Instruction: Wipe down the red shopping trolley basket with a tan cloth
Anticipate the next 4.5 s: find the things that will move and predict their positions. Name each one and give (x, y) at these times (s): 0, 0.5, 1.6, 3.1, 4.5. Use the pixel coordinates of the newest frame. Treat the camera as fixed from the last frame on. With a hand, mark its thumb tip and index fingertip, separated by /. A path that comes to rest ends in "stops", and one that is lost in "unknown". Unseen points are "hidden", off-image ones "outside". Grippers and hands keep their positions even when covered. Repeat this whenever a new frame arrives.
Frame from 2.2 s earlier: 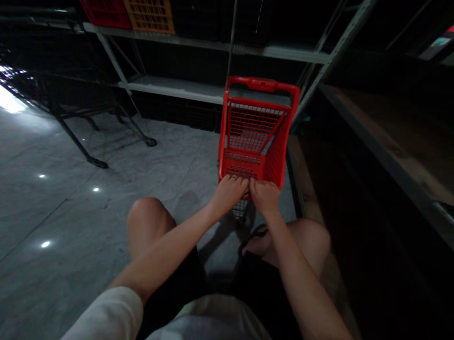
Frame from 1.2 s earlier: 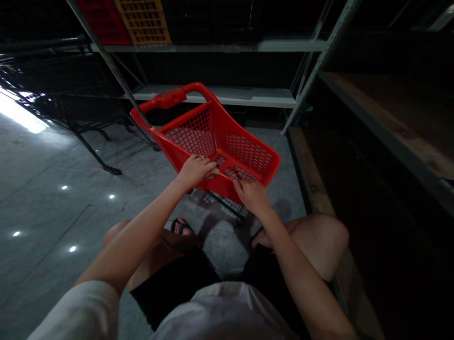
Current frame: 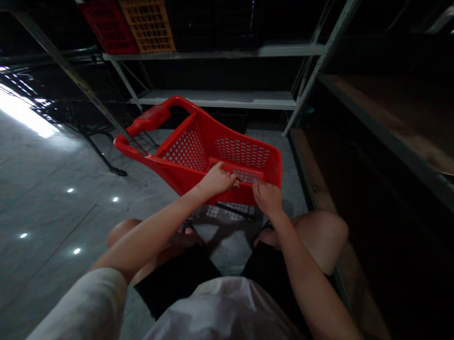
red shopping trolley: (213, 162) (220, 164) (213, 165) (202, 156) (211, 142)
tan cloth: (236, 181) (251, 183) (255, 194) (223, 183) (244, 174)
left hand: (236, 183)/(229, 178) (248, 185)/(243, 183) (257, 196)/(250, 183) (219, 179)/(210, 174) (204, 183)/(215, 181)
right hand: (255, 179)/(258, 189) (275, 185)/(272, 187) (261, 179)/(255, 174) (222, 183)/(227, 181) (254, 172)/(247, 172)

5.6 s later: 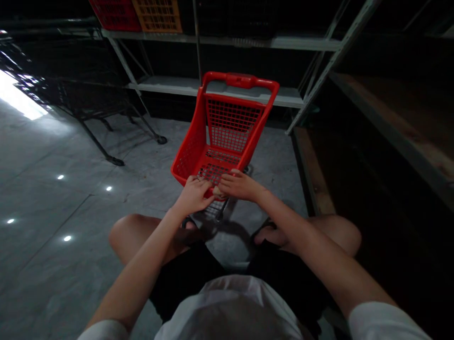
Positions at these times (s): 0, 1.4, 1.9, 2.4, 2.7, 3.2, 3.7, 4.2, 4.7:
red shopping trolley: (221, 144) (235, 151) (241, 147) (244, 144) (242, 137) (243, 134) (244, 128) (241, 130) (239, 131)
tan cloth: (219, 192) (252, 159) (255, 171) (251, 166) (248, 163) (266, 139) (244, 151) (249, 153) (267, 134)
left hand: (215, 195)/(211, 191) (232, 200)/(225, 198) (246, 166)/(243, 163) (250, 169)/(248, 162) (245, 162)/(244, 158) (242, 158)/(239, 155) (242, 152)/(240, 148) (244, 153)/(243, 148) (245, 155)/(243, 150)
right hand: (224, 189)/(221, 190) (262, 153)/(255, 152) (249, 181)/(248, 177) unknown

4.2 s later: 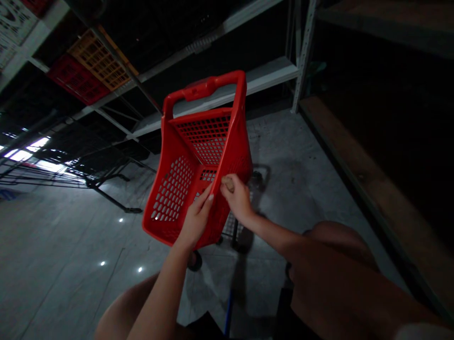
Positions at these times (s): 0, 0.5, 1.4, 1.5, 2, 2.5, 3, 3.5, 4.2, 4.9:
red shopping trolley: (201, 165) (197, 167) (192, 162) (191, 161) (195, 162) (199, 157) (198, 159) (199, 160) (201, 162) (197, 166)
tan cloth: (228, 183) (249, 144) (238, 170) (230, 182) (237, 163) (214, 209) (205, 230) (208, 226) (217, 201) (227, 174)
left hand: (213, 196)/(215, 183) (212, 199)/(215, 186) (203, 193)/(207, 181) (203, 192)/(207, 180) (203, 199)/(206, 184) (201, 196)/(205, 182) (204, 193)/(207, 180) (204, 193)/(208, 179) (204, 197)/(208, 184) (195, 206)/(198, 193)
right hand: (224, 183)/(224, 179) (245, 146)/(251, 140) (234, 173)/(236, 169) (224, 189)/(226, 183) (236, 164)/(237, 155) (209, 214)/(211, 205) (201, 236)/(196, 230) (202, 240)/(196, 246) (213, 212)/(206, 207) (228, 177)/(226, 168)

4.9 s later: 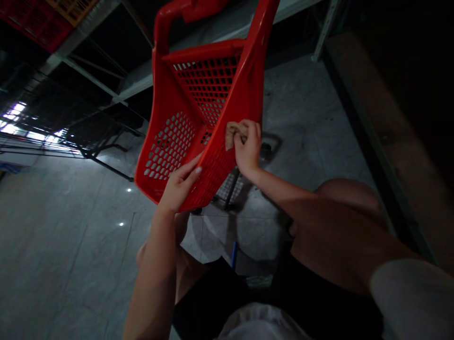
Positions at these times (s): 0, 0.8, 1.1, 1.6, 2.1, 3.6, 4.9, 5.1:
red shopping trolley: (202, 121) (198, 126) (194, 127) (190, 128) (182, 132) (195, 137) (183, 167) (185, 160)
tan cloth: (237, 133) (251, 112) (239, 134) (260, 60) (232, 98) (234, 144) (201, 162) (207, 218)
left hand: (203, 168)/(205, 155) (202, 168)/(202, 156) (201, 166)/(203, 156) (233, 79)/(234, 77) (221, 96)/(224, 93) (235, 110)/(239, 104) (214, 180)/(206, 171) (208, 232)/(211, 223)
right hand: (238, 137)/(236, 126) (255, 111)/(255, 103) (235, 140)/(235, 136) (259, 74)/(260, 55) (231, 109)/(230, 97) (230, 154)/(223, 149) (216, 180)/(197, 162) (215, 194)/(206, 192)

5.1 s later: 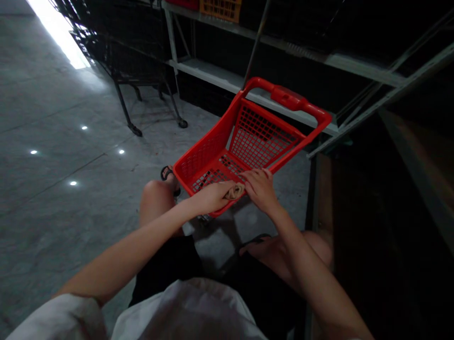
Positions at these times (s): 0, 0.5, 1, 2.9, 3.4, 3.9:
red shopping trolley: (241, 151) (247, 152) (266, 161) (263, 177) (262, 175) (262, 180)
tan cloth: (235, 192) (242, 197) (226, 203) (313, 170) (307, 169) (287, 175)
left hand: (228, 200)/(235, 196) (237, 213)/(242, 209) (226, 217)/(234, 207) (303, 177)/(313, 166) (303, 170)/(310, 152) (292, 178)/(296, 170)
right hand: (246, 182)/(239, 177) (254, 186)/(253, 192) (283, 189)/(283, 197) (300, 196)/(314, 176) (300, 197)/(313, 178) (299, 199)/(312, 181)

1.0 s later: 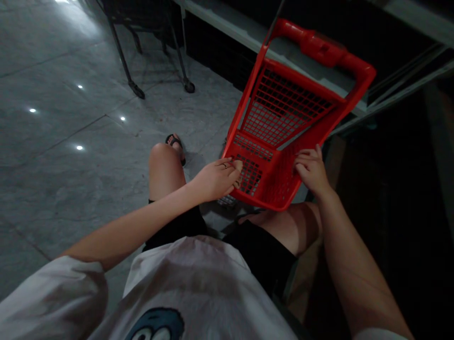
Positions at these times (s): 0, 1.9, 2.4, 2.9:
red shopping trolley: (284, 132) (276, 150) (276, 148) (275, 153)
tan cloth: (236, 172) (335, 147) (328, 144) (301, 151)
left hand: (235, 185)/(244, 176) (321, 153)/(336, 141) (323, 145)/(337, 125) (306, 154)/(311, 147)
right hand: (296, 164)/(294, 172) (314, 172)/(333, 153) (314, 173)/(331, 155) (313, 175)/(331, 158)

